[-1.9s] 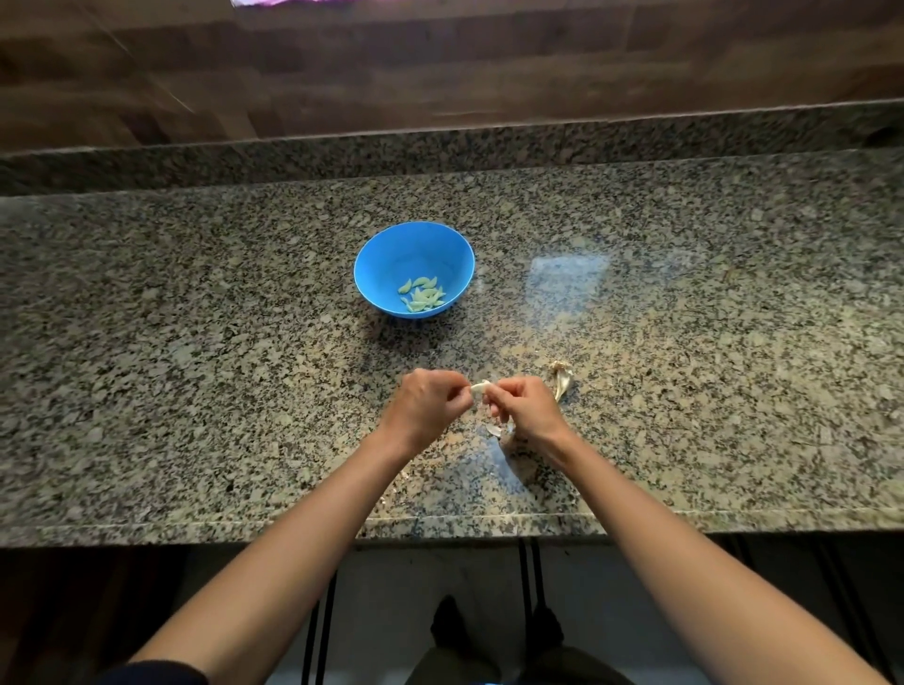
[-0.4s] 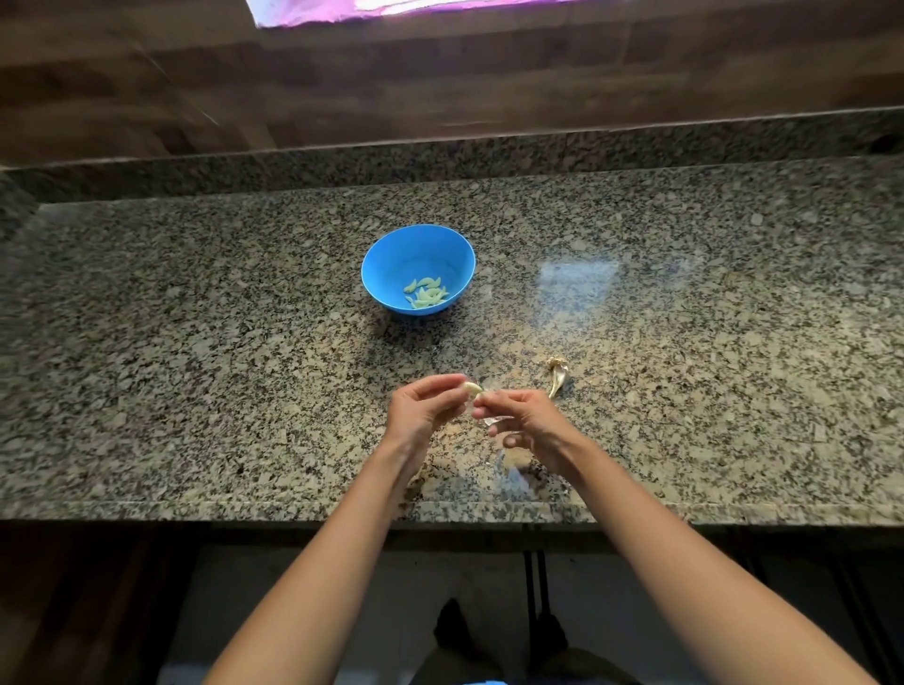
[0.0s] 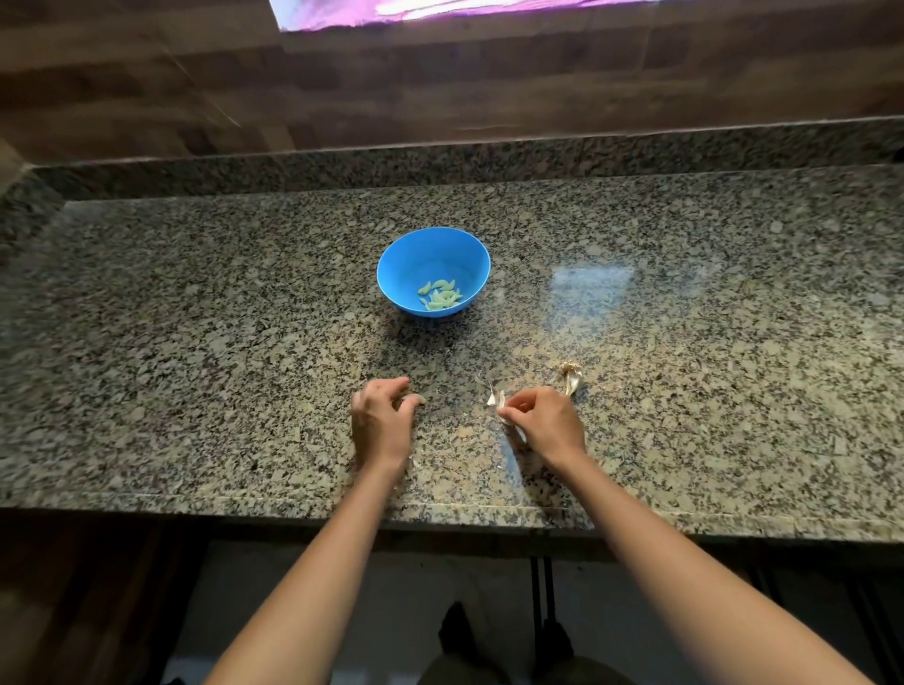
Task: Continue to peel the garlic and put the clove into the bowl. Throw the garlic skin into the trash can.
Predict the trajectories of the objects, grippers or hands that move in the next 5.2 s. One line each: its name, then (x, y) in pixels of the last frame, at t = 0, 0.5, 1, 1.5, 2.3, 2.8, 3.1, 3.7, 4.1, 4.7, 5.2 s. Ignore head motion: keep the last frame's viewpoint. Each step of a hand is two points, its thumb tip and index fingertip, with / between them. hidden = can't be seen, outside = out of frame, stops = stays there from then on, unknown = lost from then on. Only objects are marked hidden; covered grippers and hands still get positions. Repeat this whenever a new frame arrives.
garlic clove: (452, 395) (414, 398) (414, 398) (414, 398) (414, 398) (414, 398) (414, 398) hidden hidden hidden hidden
bunch of garlic skins: (497, 403) (507, 418) (518, 435) (530, 453) (559, 446) (383, 470) (162, 601) outside outside outside hidden
left hand: (415, 393)/(407, 379) (549, 411)/(535, 372) (483, 422)/(489, 416) (529, 424)/(531, 410) (461, 473)/(471, 460) (323, 467)/(318, 461) (95, 614)/(92, 589) outside outside outside outside
right hand: (499, 406)/(503, 412) (570, 400)/(560, 395) (531, 411)/(514, 410) (521, 421)/(508, 417) (555, 415)/(539, 415) (374, 436)/(352, 449) (143, 579)/(102, 609) outside outside outside outside

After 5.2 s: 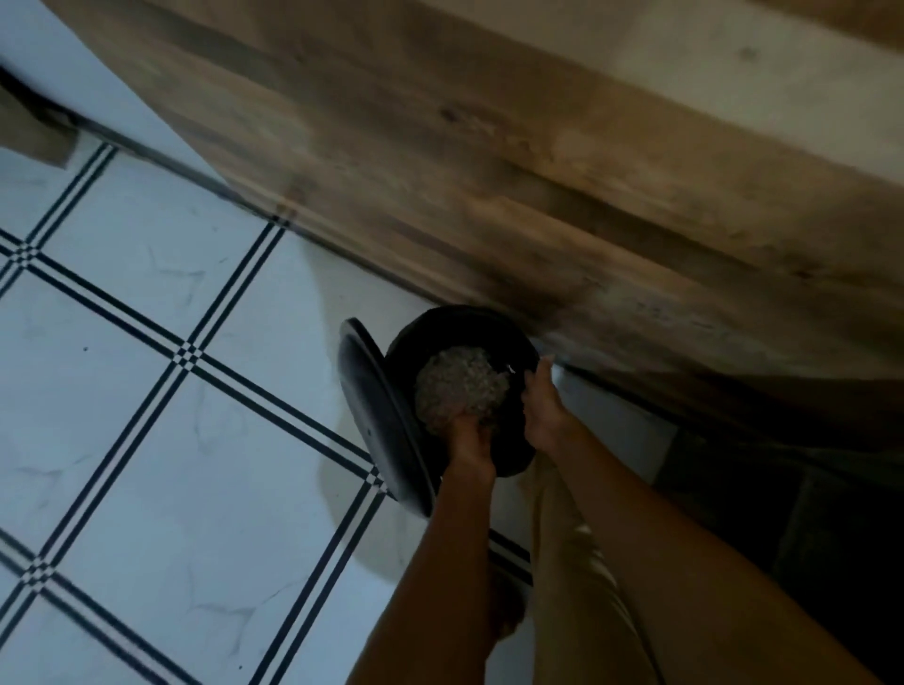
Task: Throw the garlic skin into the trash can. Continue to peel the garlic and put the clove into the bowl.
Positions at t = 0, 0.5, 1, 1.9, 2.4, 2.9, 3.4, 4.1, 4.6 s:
left hand: (470, 401)/(475, 408) (600, 428)/(619, 432) unknown
right hand: (546, 349)/(517, 365) (707, 449)/(653, 445) unknown

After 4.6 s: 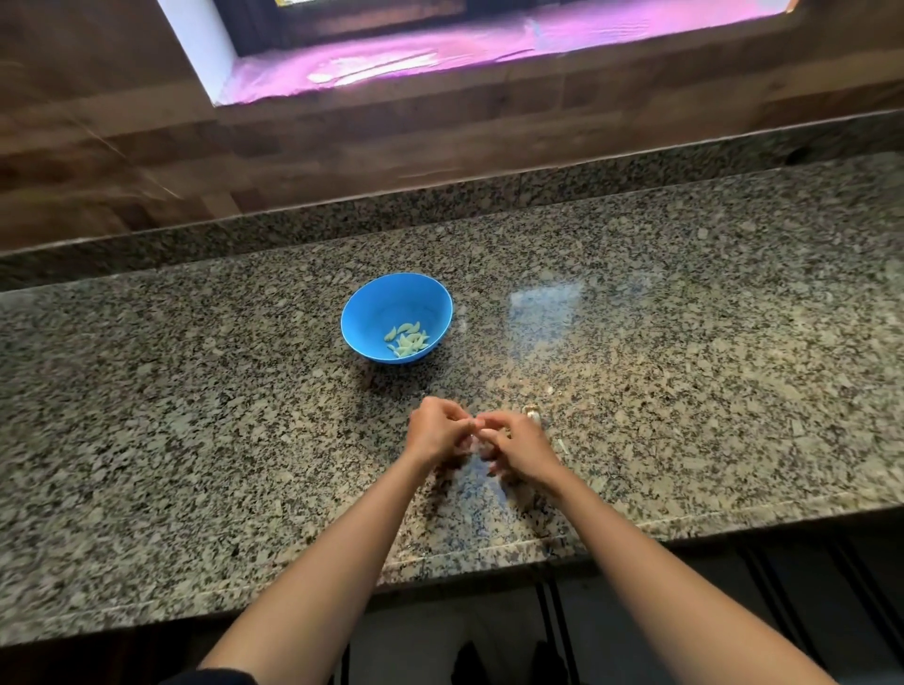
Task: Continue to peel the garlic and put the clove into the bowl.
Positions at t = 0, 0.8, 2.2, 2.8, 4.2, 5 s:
garlic clove: (476, 428) (471, 429) (455, 430) (459, 427) (387, 437) (382, 436)
left hand: (479, 422)/(475, 428) (467, 434)/(470, 453) (441, 426)/(446, 439) (457, 426)/(457, 438) (379, 436)/(374, 429) (540, 427)/(560, 405)
right hand: (479, 431)/(469, 423) (476, 430)/(474, 449) (460, 426)/(463, 447) (470, 427)/(466, 443) (512, 416)/(538, 381) (608, 409)/(615, 390)

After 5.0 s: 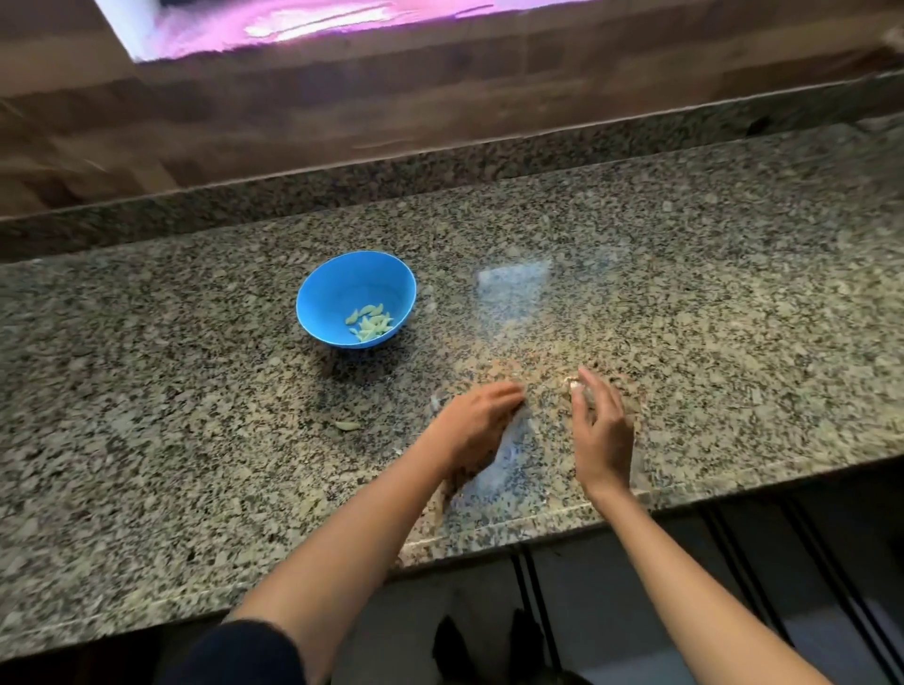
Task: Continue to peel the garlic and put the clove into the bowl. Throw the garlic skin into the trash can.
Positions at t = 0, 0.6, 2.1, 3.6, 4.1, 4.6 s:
bunch of garlic skins: hidden hidden (565, 460) (281, 573) outside outside
left hand: (509, 408)/(528, 385) (551, 449)/(560, 413) (525, 455)/(501, 395) (252, 580)/(246, 573) outside outside
right hand: (576, 388)/(583, 368) (607, 409)/(580, 404) (571, 431)/(547, 424) (264, 545)/(242, 573) outside outside

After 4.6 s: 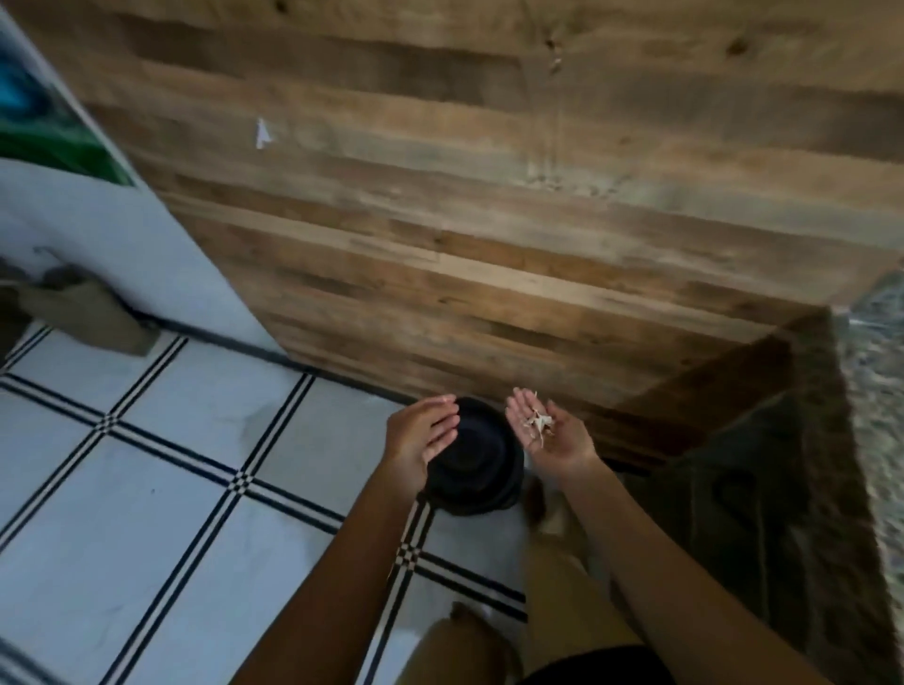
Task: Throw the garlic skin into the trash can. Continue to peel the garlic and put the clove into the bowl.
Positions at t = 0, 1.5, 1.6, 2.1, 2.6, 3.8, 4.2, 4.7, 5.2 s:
bunch of garlic skins: (540, 424) (480, 427) (480, 427) hidden hidden hidden hidden hidden hidden
left hand: (452, 408)/(455, 402) (473, 437)/(475, 441) (477, 439)/(479, 442) (494, 411)/(505, 422) (703, 414)/(707, 424) unknown
right hand: (543, 403)/(514, 393) (521, 407)/(495, 433) (506, 412)/(490, 432) (550, 421)/(540, 423) (761, 454)/(736, 440) unknown

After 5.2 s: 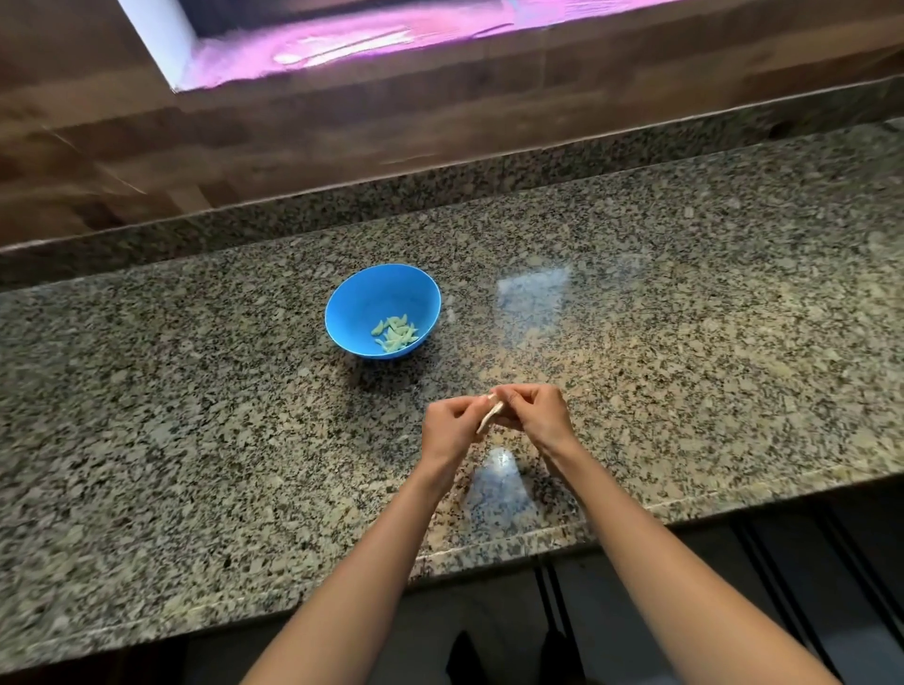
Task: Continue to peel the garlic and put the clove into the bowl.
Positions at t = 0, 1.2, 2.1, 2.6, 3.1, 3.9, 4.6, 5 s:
garlic bulb remnant with stem: (493, 411) (487, 468) stops
garlic clove: hidden (468, 412) (462, 421) (462, 412) (448, 438) (452, 422) (454, 417) (441, 416)
left hand: (491, 400)/(498, 412) (466, 416)/(466, 412) (457, 422)/(462, 441) (455, 413)/(458, 411) (445, 434)/(445, 445) (448, 423)/(453, 418) (450, 420)/(453, 413) (436, 419)/(443, 414)
right hand: (499, 394)/(493, 395) (471, 419)/(460, 417) (469, 413)/(466, 420) (460, 411)/(460, 428) (461, 425)/(457, 433) (454, 429)/(448, 432) (454, 422)/(449, 429) (472, 417)/(470, 435)

